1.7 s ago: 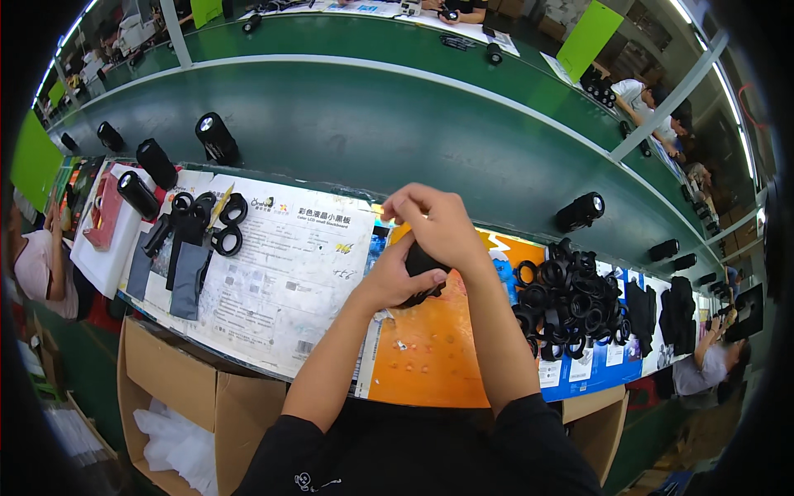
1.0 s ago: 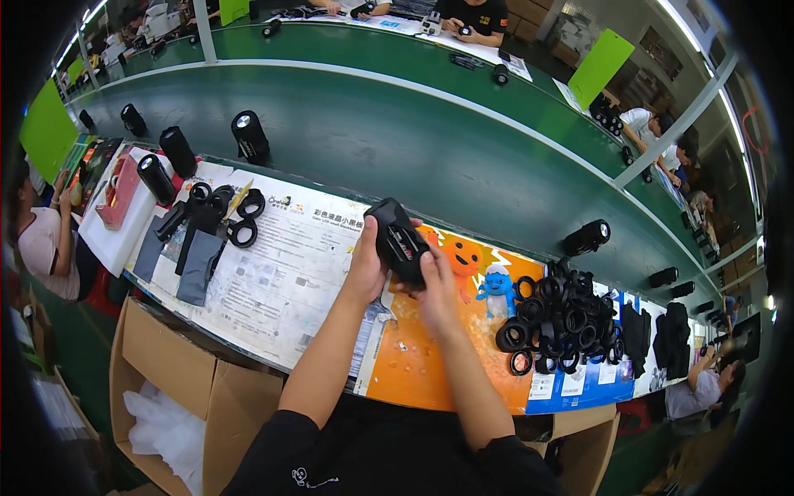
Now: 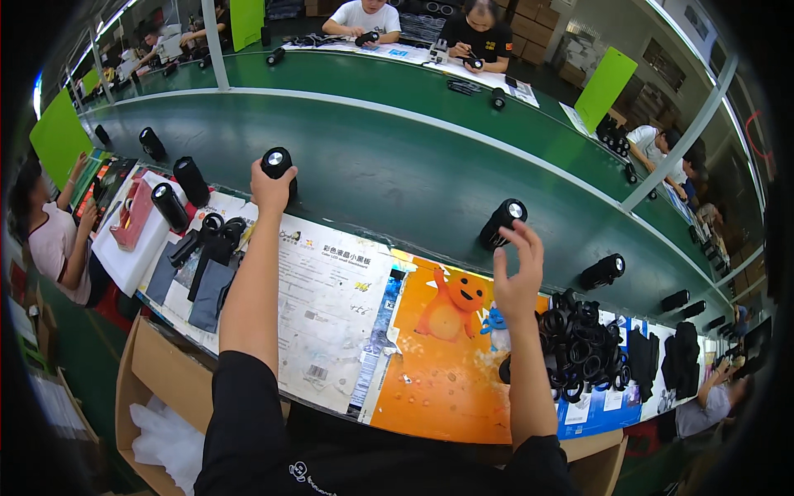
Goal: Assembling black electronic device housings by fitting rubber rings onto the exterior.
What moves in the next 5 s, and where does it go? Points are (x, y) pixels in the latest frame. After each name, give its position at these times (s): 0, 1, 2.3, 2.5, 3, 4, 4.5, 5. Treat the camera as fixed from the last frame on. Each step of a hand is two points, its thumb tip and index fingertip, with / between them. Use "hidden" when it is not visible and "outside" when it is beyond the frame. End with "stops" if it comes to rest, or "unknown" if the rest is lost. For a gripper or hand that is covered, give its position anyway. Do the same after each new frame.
black cylindrical speaker: (279, 174) (414, 279) (406, 283) (405, 284) (412, 285) (423, 299) stops
black rubber ring: hidden hidden hidden hidden hidden (469, 305) (462, 278) (437, 275)
left hand: (294, 168)/(262, 159) (371, 254)/(402, 252) (389, 274)/(399, 251) (398, 276)/(402, 254) (398, 277)/(400, 258) (419, 282)/(421, 262) (433, 295)/(429, 270) (442, 305)/(435, 274)
right hand: (501, 250)/(504, 232) (413, 309)/(430, 280) (391, 325)/(423, 290) (394, 326)/(424, 291) (390, 327)/(416, 295) (480, 311)/(477, 303) (475, 287)/(472, 278) (453, 289)/(450, 281)

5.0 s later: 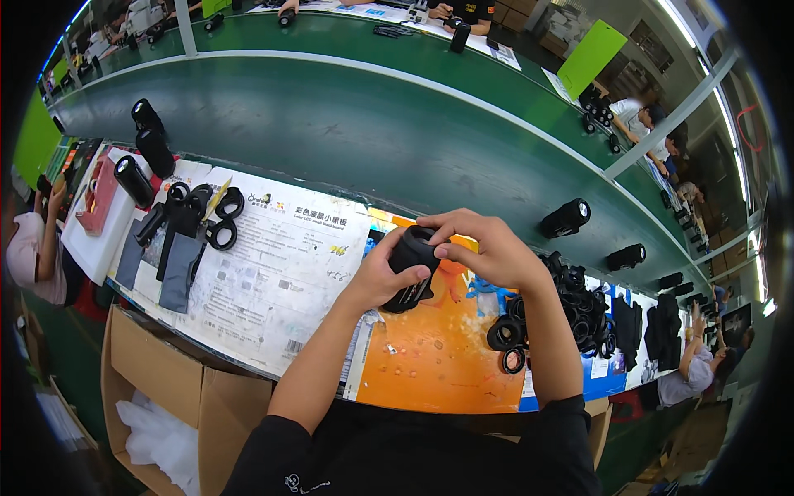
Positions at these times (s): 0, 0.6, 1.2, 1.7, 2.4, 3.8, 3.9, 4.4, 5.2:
black cylindrical speaker: (409, 268) (409, 269) (410, 283) (415, 287) (382, 244) (583, 219) stops
left hand: (429, 268)/(419, 235) (424, 264)/(420, 232) (431, 284)/(424, 255) (433, 291)/(428, 253) (345, 209)/(389, 208) (384, 226)/(390, 222) (381, 225)/(388, 221) (382, 224)/(390, 220) (321, 162)/(304, 145)
right hand: (442, 251)/(437, 242) (443, 261)/(405, 240) (369, 240)/(374, 258) (388, 237)/(384, 247) (418, 249)/(407, 243) (401, 255)/(404, 241) (400, 255)/(402, 241) (407, 250)/(405, 241) (414, 252)/(411, 247)

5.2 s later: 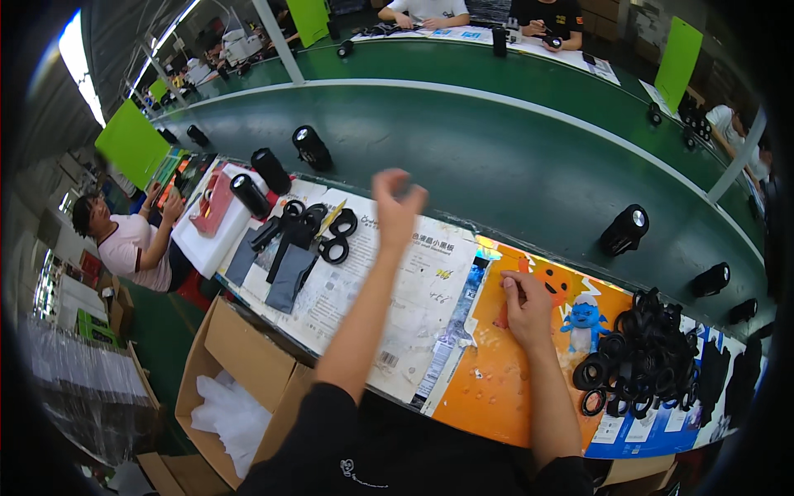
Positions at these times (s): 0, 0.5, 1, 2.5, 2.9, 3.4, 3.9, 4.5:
black cylindrical speaker: (311, 149) (318, 157) (507, 278) (477, 290) (499, 294) (517, 304) (485, 305) (486, 304)
left hand: (421, 189)/(404, 172) (319, 160)/(312, 135) (461, 235)/(460, 221) (465, 291)/(478, 261) (463, 290)/(472, 260) (486, 300)/(486, 266) (488, 297)/(492, 261) (495, 290)/(497, 258)
right hand: (509, 280)/(507, 275) (499, 280)/(498, 276) (481, 295)/(516, 251) (469, 330)/(485, 286) (470, 328)/(479, 289) (615, 275)/(621, 264) (652, 278)/(658, 260) (553, 297)/(557, 271)

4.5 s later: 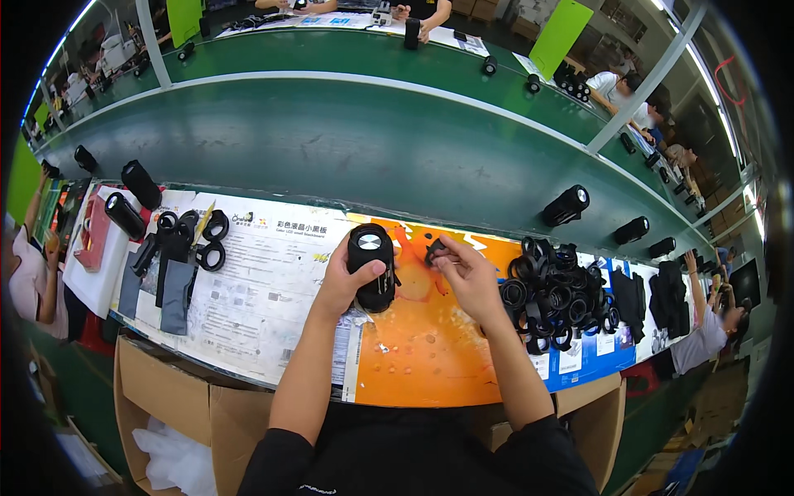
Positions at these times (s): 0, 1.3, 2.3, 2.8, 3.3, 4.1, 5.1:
black cylindrical speaker: (372, 267) (373, 269) (360, 276) (365, 281) (351, 276) (403, 159) (314, 159)
black cylindrical speaker: (124, 216) (124, 216) (124, 216) (124, 216) (124, 216) (119, 212) (27, 292)
black rubber ring: (437, 253) (425, 257) (379, 243) hidden hidden hidden hidden
left hand: (382, 261)/(378, 231) (392, 268)/(385, 238) (404, 277)/(396, 230) (405, 285)/(392, 244) (376, 257)/(372, 230) (139, 207)/(105, 195) unknown
right hand: (442, 259)/(441, 235) (434, 264)/(432, 258) (404, 264)/(367, 251) (322, 227)/(331, 253) (388, 191)/(373, 188) (408, 153)/(407, 119) (249, 394)/(219, 365)

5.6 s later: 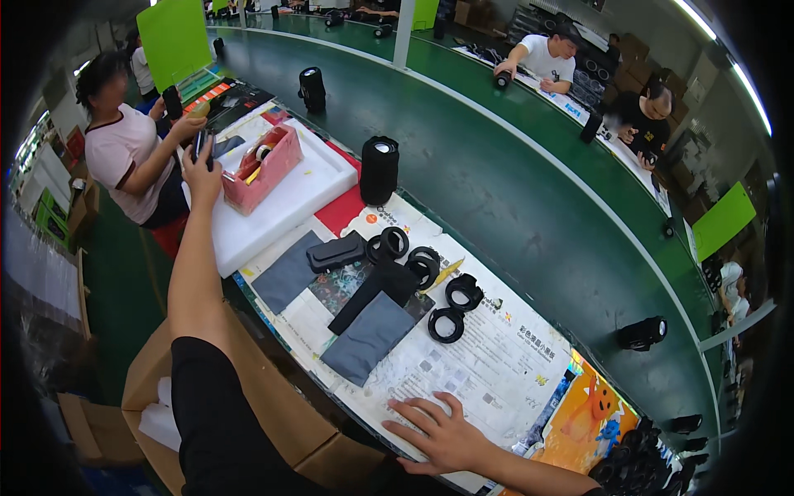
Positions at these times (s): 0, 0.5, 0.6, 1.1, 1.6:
black cylindrical speaker: (202, 150) (205, 158) (207, 156) (208, 156) (183, 139)
left hand: (216, 163)/(210, 137) (218, 164)/(218, 144) (219, 165)/(219, 145) (211, 169)/(218, 146) (212, 162)/(201, 162)

